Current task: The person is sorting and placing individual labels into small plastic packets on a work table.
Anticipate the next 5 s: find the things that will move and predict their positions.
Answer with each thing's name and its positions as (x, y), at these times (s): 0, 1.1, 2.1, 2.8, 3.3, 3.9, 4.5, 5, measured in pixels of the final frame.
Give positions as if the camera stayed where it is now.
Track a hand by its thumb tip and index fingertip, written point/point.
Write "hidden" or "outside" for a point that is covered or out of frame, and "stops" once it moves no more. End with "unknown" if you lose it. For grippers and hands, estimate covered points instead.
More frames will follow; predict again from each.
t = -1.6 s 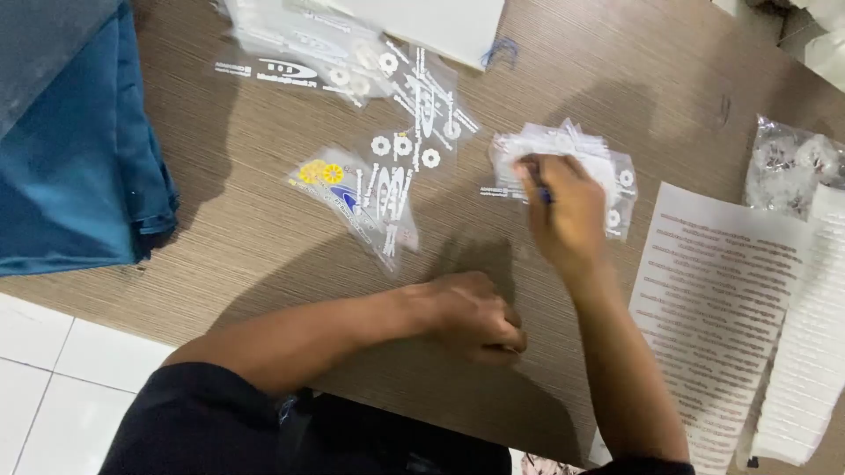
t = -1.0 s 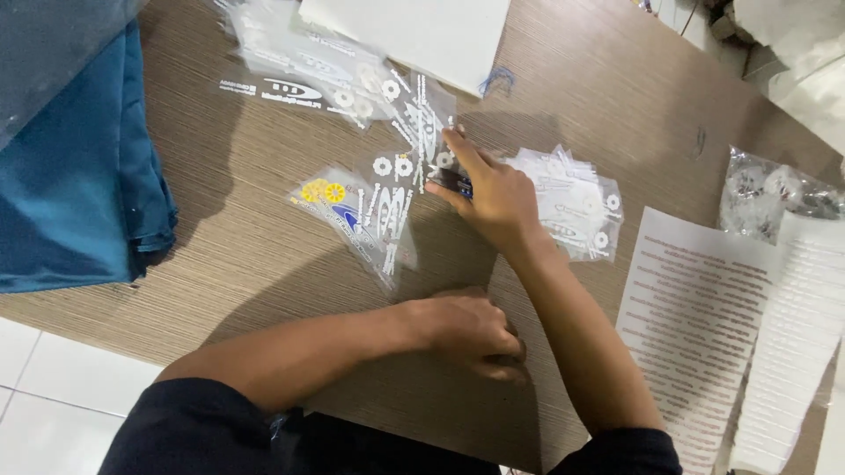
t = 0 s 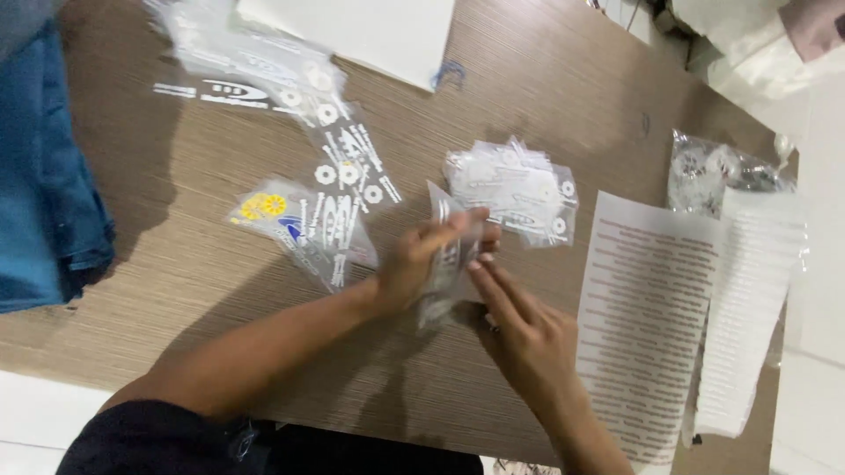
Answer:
dark thread snips: (486, 317) (517, 272) (501, 272) (494, 274) (510, 274) (557, 277) (569, 288) (559, 294)
clear printed logo label: (448, 257) (453, 314) (454, 315) (453, 317) (455, 318) (482, 234) (478, 291) (467, 331)
left hand: (459, 220)/(493, 212) (495, 269)/(495, 270) (489, 268)/(495, 271) (490, 276)/(494, 278) (494, 275)/(496, 278) (493, 244)/(499, 248) (391, 183)/(467, 187) (500, 317)/(507, 308)
right hand: (454, 314)/(471, 269) (528, 256)/(505, 276) (509, 267)/(509, 305) (502, 271)/(505, 306) (511, 274)/(508, 302) (522, 271)/(525, 273) (542, 285)/(534, 273) (523, 293)/(524, 275)

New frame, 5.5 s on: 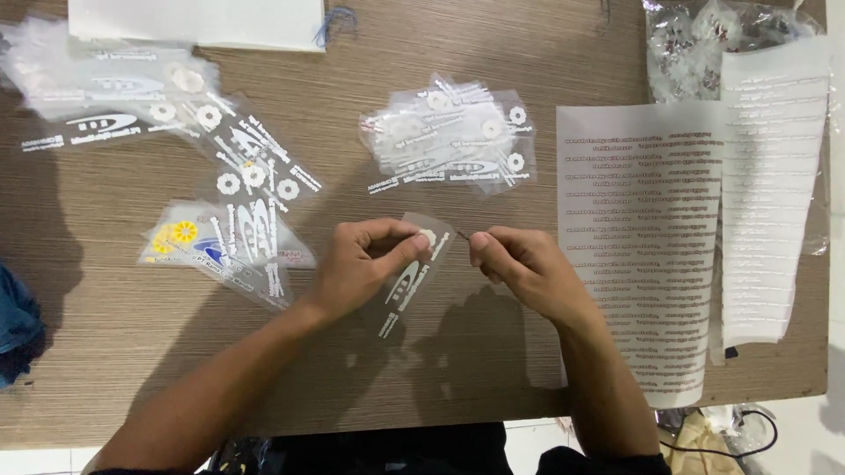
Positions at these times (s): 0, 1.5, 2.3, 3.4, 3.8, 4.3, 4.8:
dark thread snips: (467, 240) (448, 245) (432, 248) (584, 183) (574, 178) (422, 246) (284, 268)
clear printed logo label: (407, 277) (409, 293) (416, 304) (480, 187) (469, 163) (435, 174) hidden
left hand: (428, 241)/(431, 235) (435, 257)/(440, 252) (435, 264)/(438, 263) (435, 261)/(435, 242) (437, 257)/(421, 284) (442, 355)/(423, 350) (439, 359)/(439, 349)
right hand: (475, 233)/(479, 275) (454, 242)/(465, 281) (440, 246)/(462, 281) (551, 173)/(543, 179) (543, 166)/(538, 164) (382, 247)/(374, 229) (272, 300)/(235, 232)

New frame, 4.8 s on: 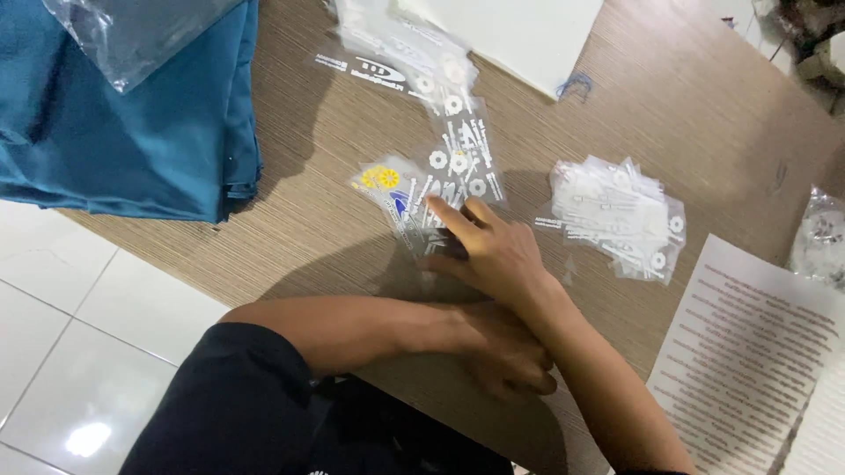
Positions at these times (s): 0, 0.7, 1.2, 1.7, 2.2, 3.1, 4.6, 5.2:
dark thread snips: (452, 245) (650, 226) (709, 265) (719, 268) (723, 313) (576, 359) (618, 345) (625, 339)
clear printed logo label: (438, 211) (558, 200) (611, 249) (623, 246) (618, 250) (561, 286) (552, 281) (547, 285)
left hand: (528, 390)/(527, 381) (565, 374)/(559, 367) (589, 313)/(595, 307) (585, 314)/(588, 311) (593, 296)/(594, 306) (525, 202)/(618, 270) (522, 197)/(603, 255) (519, 201)/(594, 264)
right hand: (425, 266)/(432, 198) (645, 197)/(604, 253) (726, 249)/(620, 228) (736, 255)/(633, 232) (681, 294)/(655, 243) (545, 341)/(552, 304) (579, 330)/(594, 324) (590, 313)/(594, 315)

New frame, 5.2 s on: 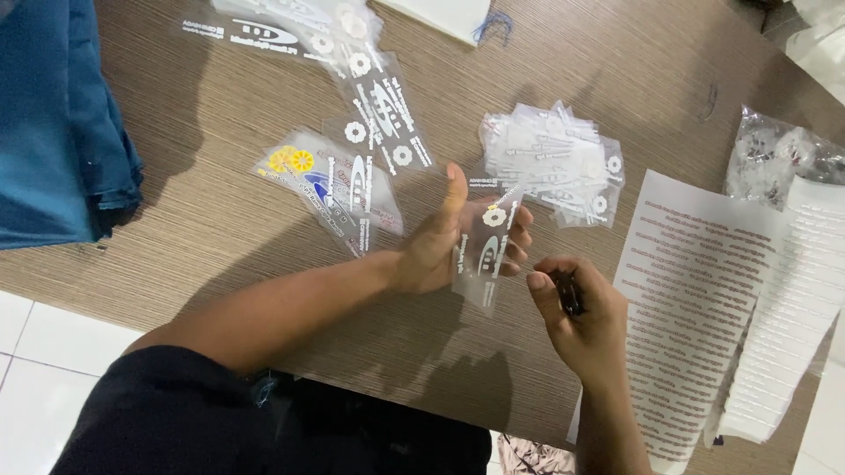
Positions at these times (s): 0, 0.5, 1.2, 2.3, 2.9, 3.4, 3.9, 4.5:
dark thread snips: (569, 293) (571, 290) (622, 242) (417, 150) (798, 247) (672, 335) (593, 390) (569, 327)
clear printed logo label: (486, 251) (488, 252) (496, 256) (466, 305) (486, 270) (469, 212) (476, 226) (479, 246)
clear printed logo label: (357, 187) (357, 187) (357, 187) (357, 178) (692, 166) (552, 279) (570, 285) (570, 285)
left hand: (444, 165)/(530, 221) (440, 162)/(537, 228) (514, 245)/(535, 234) (521, 268)/(521, 265) (493, 273)/(539, 255) (479, 197)/(510, 179) (488, 221)/(513, 204) (490, 245)/(515, 241)
right hand: (532, 272)/(537, 273) (530, 268)/(535, 268) (607, 214)/(580, 223) (363, 154)/(363, 121) (734, 187)/(820, 141) (559, 314)/(543, 318) (575, 365)/(554, 349) (546, 318)/(543, 280)

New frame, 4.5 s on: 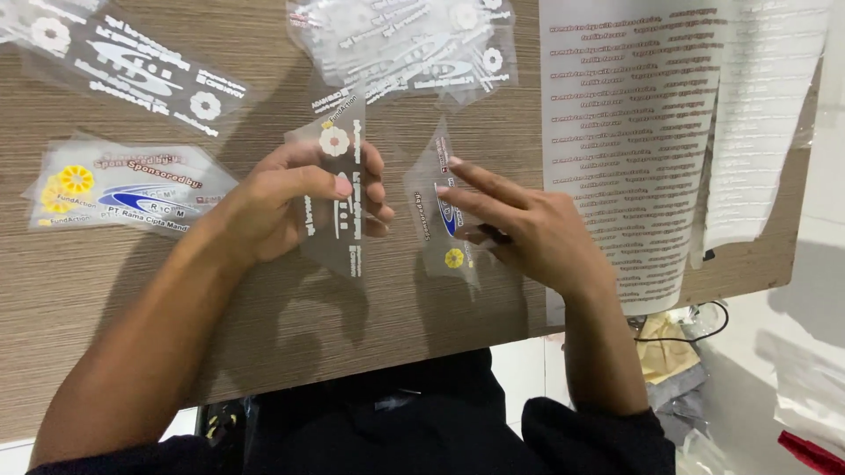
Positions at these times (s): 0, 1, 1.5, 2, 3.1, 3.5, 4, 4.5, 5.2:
dark thread snips: (491, 235) (475, 235) (464, 198) (461, 179) (461, 254) (458, 236) (428, 267) (430, 270) (496, 292)
clear printed logo label: (337, 195) (343, 205) (361, 215) (368, 220) (379, 209) (382, 207) (379, 211) (381, 212) (384, 217)
left hand: (346, 190)/(382, 167) (353, 190)/(390, 176) (375, 220)/(399, 214) (382, 177)/(391, 161) (384, 193)/(373, 206) (382, 198)/(378, 216) (387, 196)/(373, 182) (384, 221)/(379, 218) (387, 248)/(374, 263)
right hand: (468, 231)/(439, 196) (433, 221)/(441, 181) (405, 186)/(411, 144) (416, 158)/(416, 167) (432, 209)/(410, 230) (403, 199)/(393, 193) (405, 197)/(398, 212) (406, 219)/(418, 240) (444, 255)/(450, 245)

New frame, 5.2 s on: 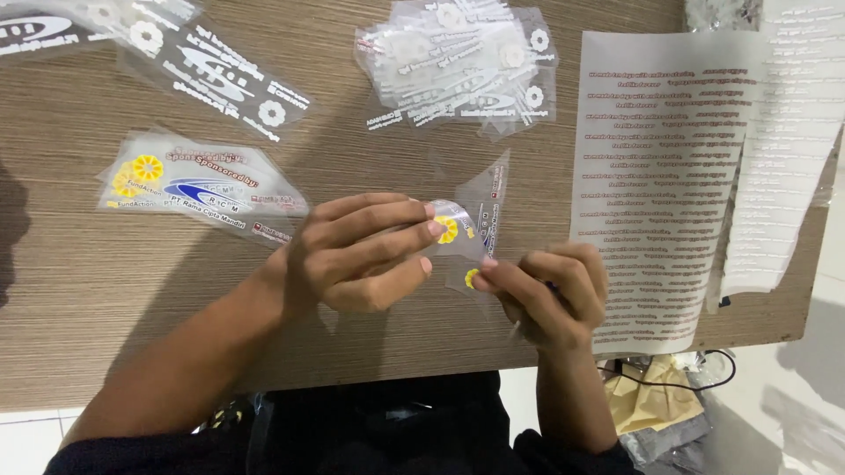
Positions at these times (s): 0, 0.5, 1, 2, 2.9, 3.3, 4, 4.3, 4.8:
dark thread snips: (528, 314) (543, 405) (660, 421) (538, 397) (541, 349) (538, 344) (507, 199) (552, 163) (610, 203)
clear printed logo label: (438, 232) (449, 235) (411, 200) (363, 134) (391, 147) (393, 148) (431, 193) (469, 166) (501, 176)
left hand: (438, 261)/(425, 273) (438, 254)/(428, 270) (399, 182)/(367, 171) (336, 112)/(323, 141) (373, 139)/(360, 128) (377, 139)/(359, 114) (426, 186)/(418, 160) (449, 250)/(451, 185) (429, 193)/(427, 173)
right hand: (481, 273)/(487, 265) (485, 381)/(492, 366) (636, 468)/(626, 464) (508, 410)/(507, 393) (508, 346)/(507, 340) (502, 339)/(497, 335) (452, 186)/(450, 174) (496, 141)/(492, 142) (541, 188)/(548, 204)

